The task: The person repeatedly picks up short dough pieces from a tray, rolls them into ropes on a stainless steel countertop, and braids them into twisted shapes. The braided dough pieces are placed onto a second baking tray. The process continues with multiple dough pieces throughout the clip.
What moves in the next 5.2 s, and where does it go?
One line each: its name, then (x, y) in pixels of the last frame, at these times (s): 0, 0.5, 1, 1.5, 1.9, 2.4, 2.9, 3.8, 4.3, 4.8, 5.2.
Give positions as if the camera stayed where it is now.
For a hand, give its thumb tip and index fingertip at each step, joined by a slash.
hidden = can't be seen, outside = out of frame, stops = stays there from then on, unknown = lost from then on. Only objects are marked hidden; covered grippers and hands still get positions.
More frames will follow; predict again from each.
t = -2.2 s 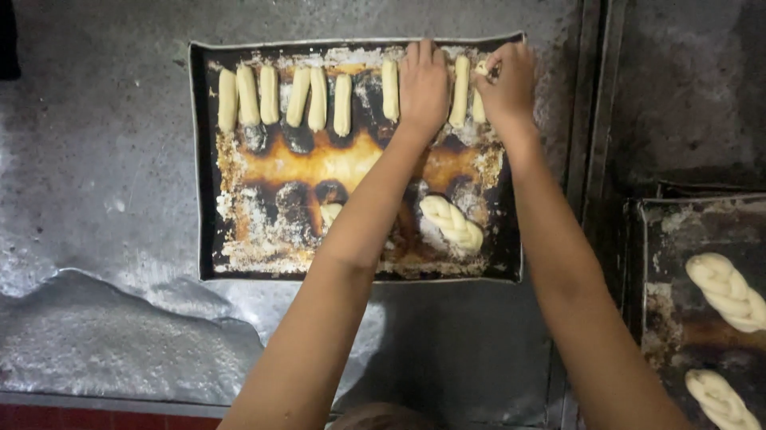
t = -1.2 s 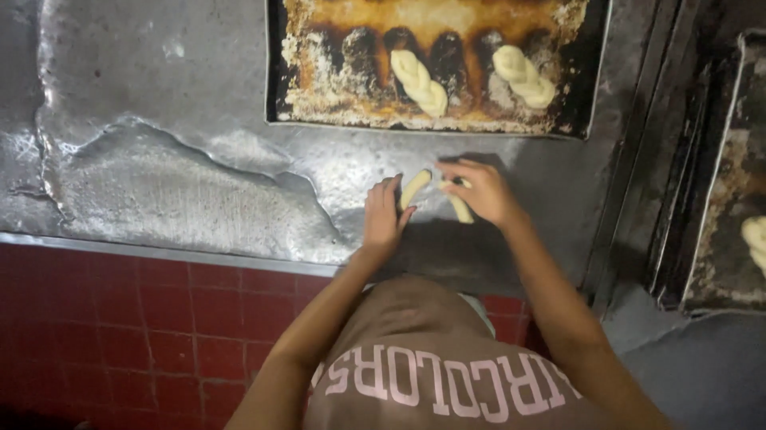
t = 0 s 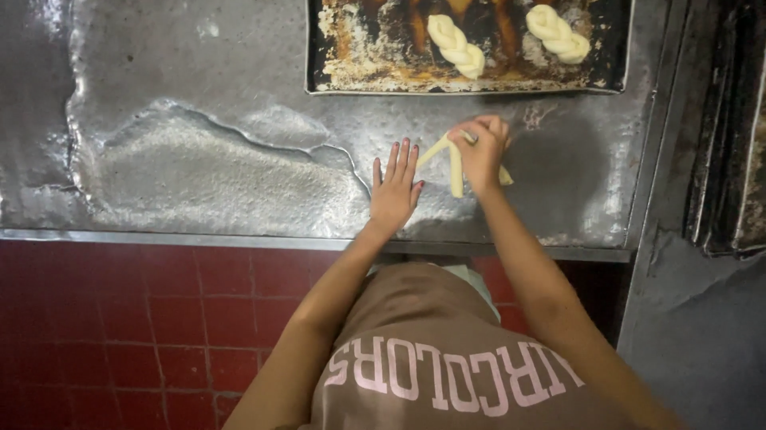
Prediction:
pale dough strips forming a braid: (455, 161) (463, 165) (457, 159) (452, 158) (447, 163) (450, 164) (486, 165) (385, 48) (373, 49) (365, 53) (365, 53)
left hand: (423, 182)/(416, 148) (462, 169)/(469, 136) (398, 190)/(394, 181) (445, 210)/(443, 188) (429, 186)/(424, 178) (443, 212)/(439, 189) (462, 161)/(479, 141) (353, 19)/(354, 21) (380, 48)/(347, 15) outside outside
right hand: (451, 136)/(457, 133) (458, 202)/(455, 193) (522, 192)/(526, 183) (485, 190)/(486, 179) (453, 198)/(461, 179) (442, 196)/(456, 187) (508, 189)/(517, 173) (413, 77)/(417, 69) (427, 85)/(420, 68) outside outside

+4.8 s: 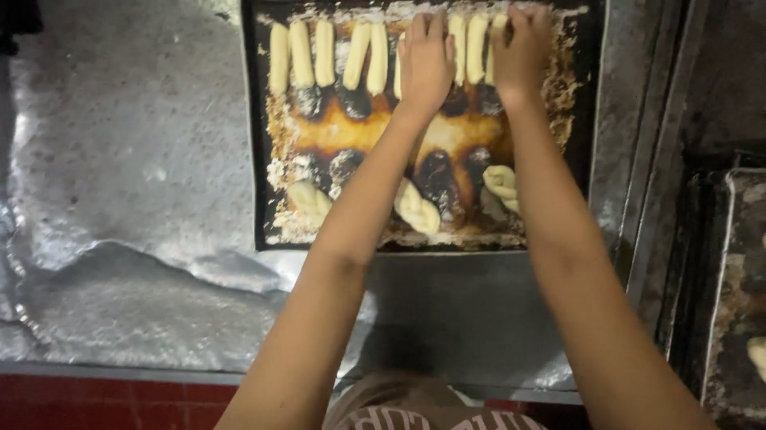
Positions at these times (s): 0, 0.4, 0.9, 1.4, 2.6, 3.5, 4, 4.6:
pale dough strips forming a braid: (476, 48) (475, 63) (448, 305) (408, 293) (401, 307) (403, 308) (400, 317) (398, 305)
left hand: (451, 39)/(442, 10) (453, 78)/(442, 55) (404, 316)/(392, 283) (348, 334)/(356, 318) (384, 335)/(387, 305) (342, 333)/(335, 327) (375, 338)/(371, 322) (388, 333)/(378, 331)
right hand: (496, 21)/(507, 10) (477, 26)/(485, 26) (468, 297)/(470, 287) (407, 292)/(410, 286) (410, 313)/(412, 318) (456, 362)/(460, 358) (419, 355)/(417, 342) (392, 344)/(404, 334)

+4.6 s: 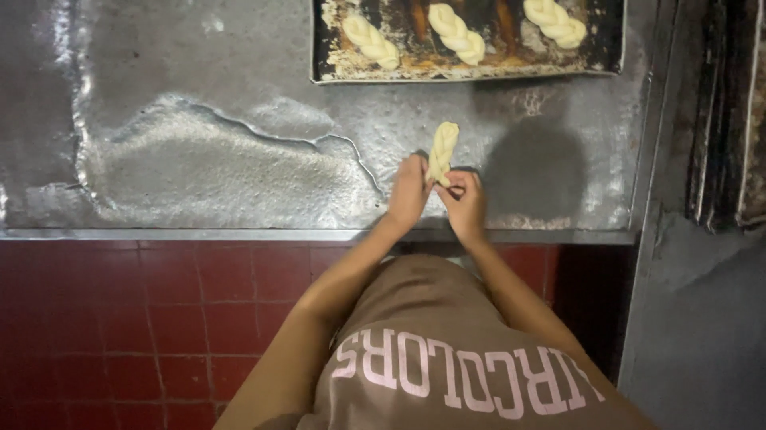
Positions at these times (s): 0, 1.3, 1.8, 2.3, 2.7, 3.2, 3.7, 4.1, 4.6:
pale dough strips forming a braid: (443, 153) (512, 81) outside stops
pale dough strips forming a braid: hidden outside outside outside outside (475, 27) (436, 149) (429, 136) (442, 141)
left hand: (433, 180)/(426, 172) (489, 54)/(484, 53) outside outside outside (452, 107)/(451, 87) (427, 166)/(418, 141) (395, 192)/(389, 155) (422, 152)/(412, 119)
right hand: (438, 186)/(450, 175) (563, 80)/(566, 74) outside outside outside outside (445, 139)/(434, 117) (434, 122)/(442, 114) (441, 144)/(444, 137)

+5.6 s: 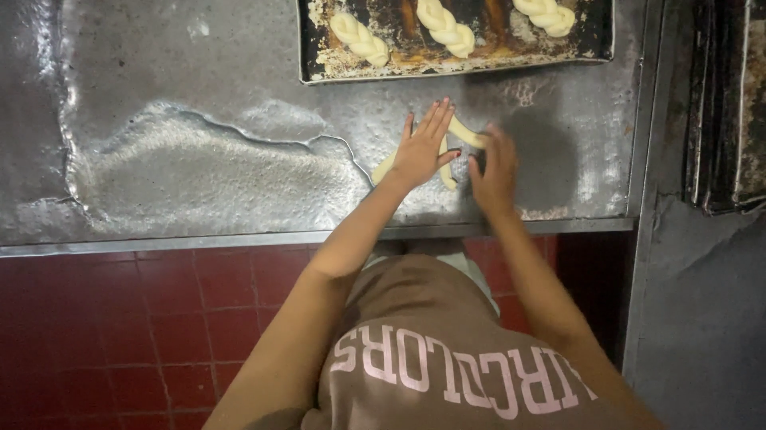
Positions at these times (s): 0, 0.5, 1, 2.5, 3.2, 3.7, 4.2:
pale dough strips forming a braid: (448, 146) (440, 139) (431, 139) (485, 117) outside outside outside
pale dough strips forming a braid: outside outside outside outside outside outside (424, 46)
left hand: (460, 153)/(452, 107) (379, 158)/(373, 152) (403, 148)/(401, 137) (454, 110)/(453, 109) outside outside (432, 127)/(429, 109)
right hand: (473, 157)/(481, 132) (467, 166)/(472, 150) (421, 185)/(418, 175) (515, 111)/(517, 107) outside outside (413, 24)/(419, 7)

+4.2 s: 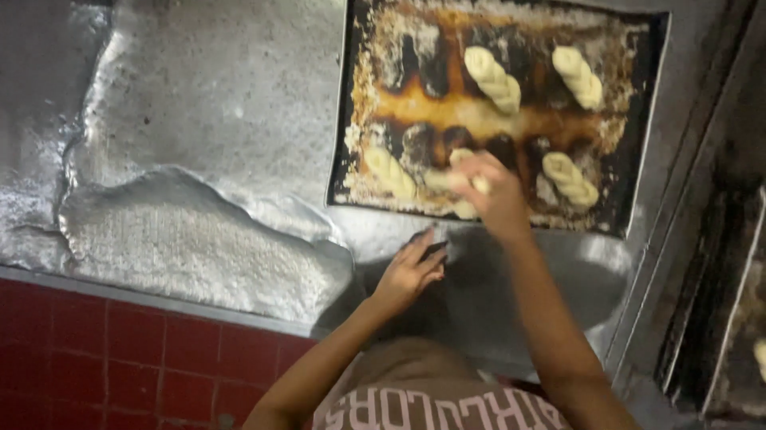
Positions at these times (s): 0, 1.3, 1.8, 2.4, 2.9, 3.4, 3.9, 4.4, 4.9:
pale dough strips forming a braid: (452, 185) (440, 264) (442, 259) (439, 258) (432, 261) (430, 257) (426, 261) (456, 272) (457, 273)
left hand: (442, 274)/(443, 252) (429, 279)/(430, 245) (431, 284)/(444, 258) (441, 290)/(453, 255) (376, 273)/(373, 265) (396, 272)/(393, 260) (415, 304)/(404, 296) (424, 296)/(438, 281) (439, 289)/(447, 270)
right hand: (447, 185)/(456, 172) (438, 303)/(441, 293) (417, 290)/(429, 287) (462, 294)/(475, 283) (439, 325)/(450, 304) (418, 313)/(425, 294) (425, 308)/(436, 304) (483, 310)/(483, 307) (487, 305)/(495, 296)

